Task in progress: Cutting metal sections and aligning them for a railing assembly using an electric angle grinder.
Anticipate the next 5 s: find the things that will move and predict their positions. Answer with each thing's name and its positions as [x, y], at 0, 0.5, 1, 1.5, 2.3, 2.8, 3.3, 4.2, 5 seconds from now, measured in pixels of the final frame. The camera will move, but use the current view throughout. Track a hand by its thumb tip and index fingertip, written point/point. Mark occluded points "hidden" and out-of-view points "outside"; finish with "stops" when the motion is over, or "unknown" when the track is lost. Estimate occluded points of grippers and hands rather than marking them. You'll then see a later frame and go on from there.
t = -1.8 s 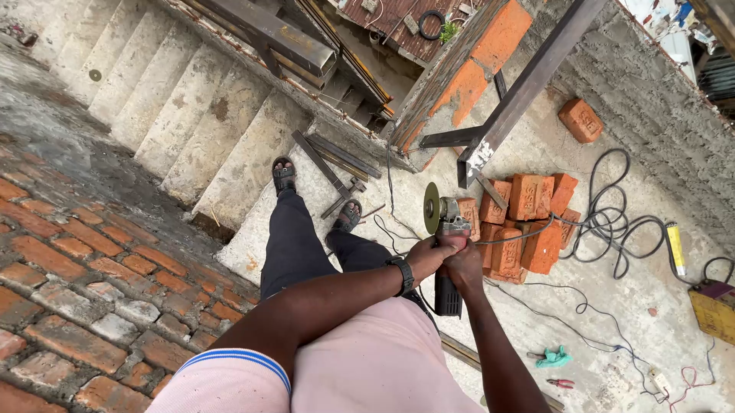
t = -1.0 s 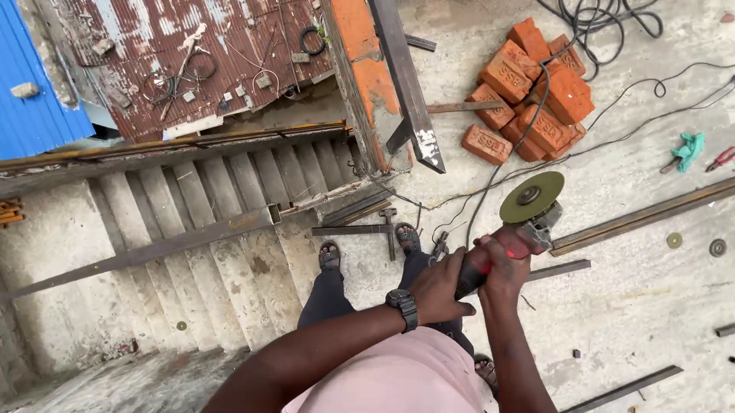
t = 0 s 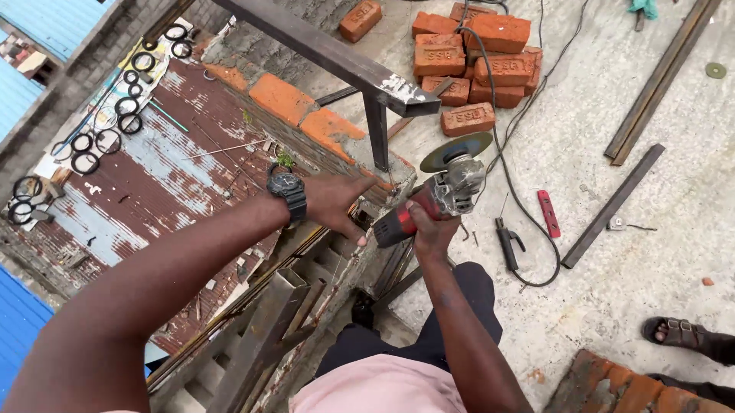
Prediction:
red angle grinder: [427, 202] [371, 202] [358, 210] [353, 211] [359, 205] [357, 204] [362, 207] [361, 205] [417, 259]
left hand: [359, 246]/[371, 177] [381, 230]/[366, 163] [373, 227]/[367, 169] [372, 229]/[360, 170] [375, 225]/[363, 169] [375, 224]/[363, 171] [375, 226]/[364, 169] [377, 222]/[363, 167] [369, 273]/[393, 271]
right hand: [412, 204]/[421, 198] [361, 184]/[377, 175] [354, 190]/[367, 181] [350, 193]/[363, 183] [357, 191]/[366, 186] [354, 189]/[364, 184] [356, 191]/[367, 184] [356, 187]/[367, 180] [433, 225]/[428, 215]

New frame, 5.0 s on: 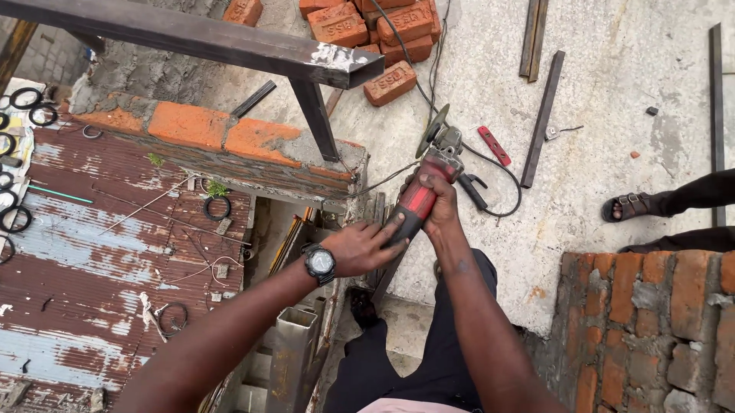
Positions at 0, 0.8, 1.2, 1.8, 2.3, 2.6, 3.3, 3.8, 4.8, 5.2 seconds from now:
red angle grinder: [425, 186] [608, 220] [667, 175] [544, 209] [522, 229] [535, 225] [540, 220] stops
square steel tube with chalk marks: [388, 275] [388, 275] [388, 275] [401, 245] [391, 252] [402, 246] [395, 291] [362, 346] [396, 189] [403, 238]
small red spirit level: [494, 146] [494, 146] [494, 146] [494, 146] [494, 146] [494, 146] [494, 137] [515, 136] [494, 145] [494, 145]
small white chalk stick: hidden hidden hidden hidden hidden hidden [467, 124] [467, 124] [445, 213] hidden
left hand: [381, 254]/[404, 241] [514, 299]/[515, 247] [593, 251]/[561, 222] [402, 308]/[376, 305] [383, 304]/[369, 298] [394, 301]/[378, 300] [392, 336]/[365, 324] [356, 389]/[330, 377] [386, 234]/[375, 230] [381, 218]/[411, 230]
right hand: [425, 179]/[416, 173] [535, 219]/[514, 213] [616, 188]/[600, 183] [541, 236]/[550, 225] [523, 246]/[537, 242] [525, 250]/[545, 251] [509, 168]/[504, 163] [503, 160]/[504, 153] [442, 209]/[434, 205] [405, 195]/[389, 202]

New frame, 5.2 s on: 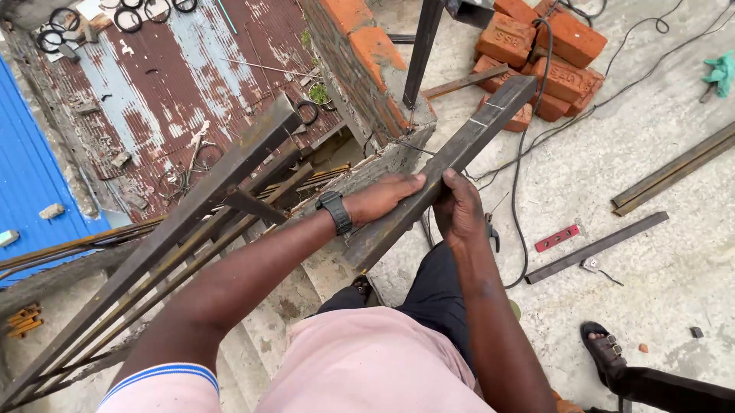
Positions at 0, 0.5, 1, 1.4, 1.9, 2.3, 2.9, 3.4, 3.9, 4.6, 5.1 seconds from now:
square steel tube with chalk marks: [442, 172] [411, 128] [372, 67] [447, 24] [406, 39] [391, 25] [391, 14] outside outside [380, 3] outside
left hand: [423, 172]/[429, 202] [384, 228]/[379, 195] [215, 185]/[208, 175] [208, 162]/[187, 146] [226, 66]/[256, 86] [248, 66]/[280, 104] [258, 70]/[266, 77] [259, 65]/[282, 83] [309, 109]/[281, 70] [295, 94]/[292, 77] [273, 73]/[280, 75]
right hand: [453, 175]/[438, 171] [403, 160]/[416, 141] [378, 97]/[377, 58] outside [391, 17]/[391, 30] [377, 6]/[381, 21] outside/[377, 9] outside outside outside outside

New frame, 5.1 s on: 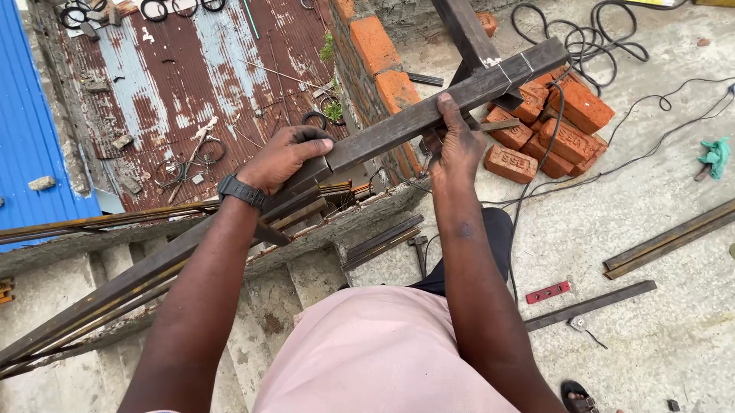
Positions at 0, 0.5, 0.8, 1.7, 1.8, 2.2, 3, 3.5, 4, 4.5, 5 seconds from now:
square steel tube with chalk marks: [448, 106] [451, 101] [452, 99] [453, 127] [450, 130] [446, 135] [444, 136] [447, 137] [439, 142] stops
small white chalk stick: hidden hidden hidden [440, 154] [438, 156] [437, 160] hidden hidden [432, 165] [433, 171] hidden
left hand: [327, 144]/[331, 143] [324, 146]/[328, 143] [328, 146]/[331, 143] [324, 139]/[329, 138] [322, 139]/[328, 137] [324, 141]/[324, 140] [320, 147]/[321, 153] [337, 182]/[322, 152] [332, 184]/[320, 150] [329, 188]/[317, 157] [329, 189]/[322, 156]
right hand: [445, 97]/[448, 103] [442, 95]/[444, 104] [444, 94]/[445, 102] [455, 119]/[460, 123] [455, 121]/[456, 126] [452, 127]/[453, 132] [446, 128]/[446, 135] [447, 129]/[445, 135] [446, 135]/[449, 139] [445, 142]/[449, 147] [452, 143]/[451, 146]

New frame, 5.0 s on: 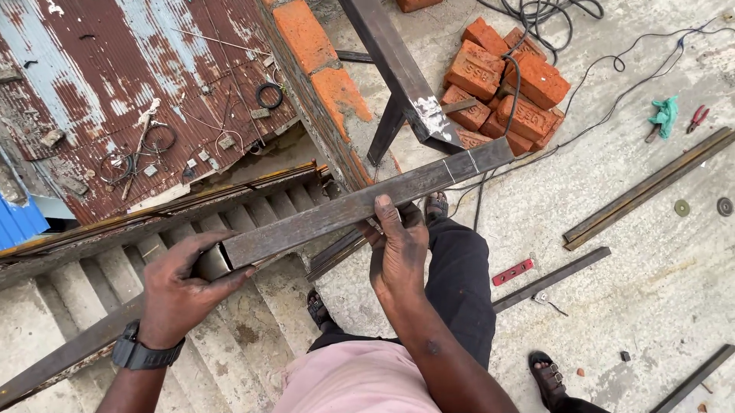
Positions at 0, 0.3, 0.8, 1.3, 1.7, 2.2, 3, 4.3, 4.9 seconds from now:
square steel tube with chalk marks: [370, 203] [384, 192] [370, 180] [368, 173] [364, 176] [357, 173] [380, 193] [381, 191] [312, 201]
small white chalk stick: hidden hidden hidden [358, 208] hidden hidden hidden hidden [331, 271]
left hand: [248, 275]/[229, 235] [251, 273]/[234, 235] [249, 276]/[227, 242] [251, 279]/[226, 246] [246, 284]/[218, 249] [247, 282]/[223, 249] [232, 294]/[209, 263] [225, 300]/[193, 271] [233, 283]/[205, 254]
right hand: [384, 202]/[385, 196] [382, 198]/[390, 189] [370, 185]/[377, 175] [358, 183]/[364, 172] [362, 180]/[369, 168] [361, 178]/[369, 169] [431, 151]/[432, 147] [435, 147]/[435, 156] [333, 288]/[339, 272]

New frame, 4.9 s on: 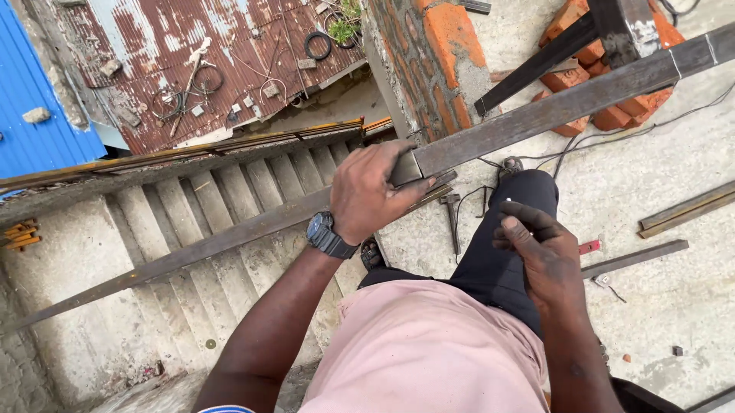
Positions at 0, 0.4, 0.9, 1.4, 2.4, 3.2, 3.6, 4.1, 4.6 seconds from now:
square steel tube with chalk marks: [580, 101] [572, 162] [554, 144] [561, 106] [533, 64] [550, 67] [527, 106] stops
small white chalk stick: [509, 201] [419, 211] [401, 199] hidden hidden hidden hidden hidden hidden
left hand: [432, 185]/[414, 147] [416, 212]/[406, 174] [391, 202]/[375, 161] [410, 154]/[393, 114] [363, 133]/[351, 135] [371, 136]/[379, 137] [380, 145]/[389, 150] [376, 144]/[386, 150] [370, 151]/[378, 153]
right hand: [513, 218]/[512, 205] [434, 199]/[432, 173] [429, 187]/[410, 153] [442, 131]/[419, 115] [413, 140]/[403, 141] [404, 140]/[404, 144] [408, 154]/[406, 153] [405, 151]/[405, 155] [396, 157]/[400, 158]

